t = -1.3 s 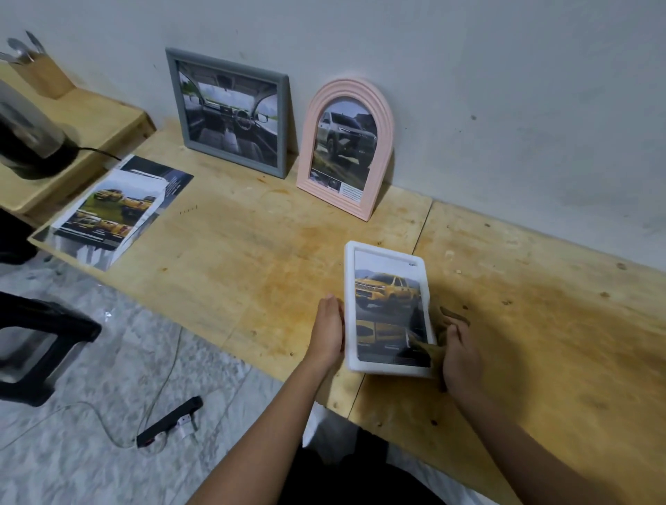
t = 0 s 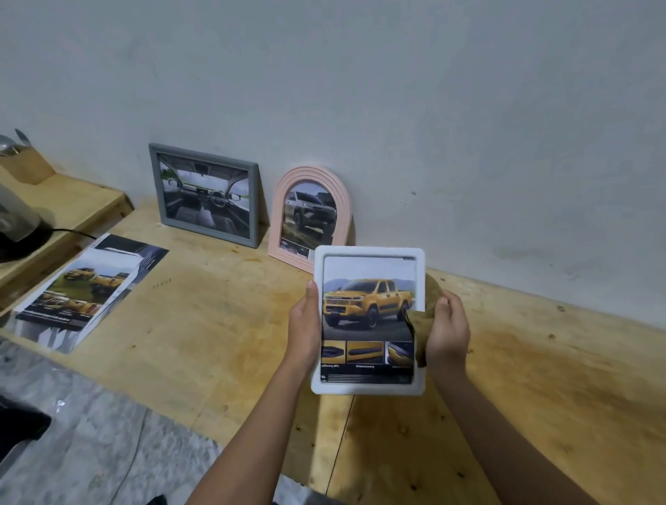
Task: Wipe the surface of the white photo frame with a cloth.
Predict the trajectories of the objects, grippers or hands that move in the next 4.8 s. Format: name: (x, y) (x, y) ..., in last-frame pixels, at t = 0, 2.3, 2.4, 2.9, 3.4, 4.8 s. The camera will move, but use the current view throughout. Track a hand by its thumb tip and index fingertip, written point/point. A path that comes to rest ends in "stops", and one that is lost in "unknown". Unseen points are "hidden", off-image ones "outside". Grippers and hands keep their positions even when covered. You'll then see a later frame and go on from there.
white photo frame: (368, 320) (372, 302) (395, 288) (442, 274) stops
brown cloth: (425, 321) (481, 401) (481, 401) (481, 401) (481, 401) (373, 325)
left hand: (312, 283)/(337, 299) (360, 242)/(371, 262) (361, 227)/(385, 241) (414, 226)/(425, 255) (398, 254)/(400, 255) (353, 313)/(352, 305)
right hand: (445, 299)/(432, 292) (388, 362)/(406, 299) (411, 349)/(421, 292) (449, 321)/(453, 310) (459, 324)/(467, 303) (385, 289)/(387, 278)

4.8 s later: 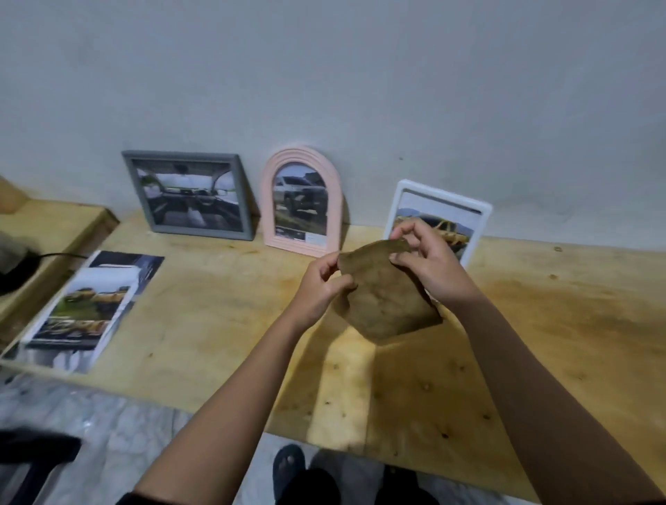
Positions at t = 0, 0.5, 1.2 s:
brown cloth: (383, 289) (289, 354) (307, 334)
left hand: (361, 281)/(359, 275) (256, 354)/(268, 345) (256, 313)/(262, 295)
right hand: (389, 253)/(389, 242) (316, 336)/(314, 331) (364, 350)/(377, 327)

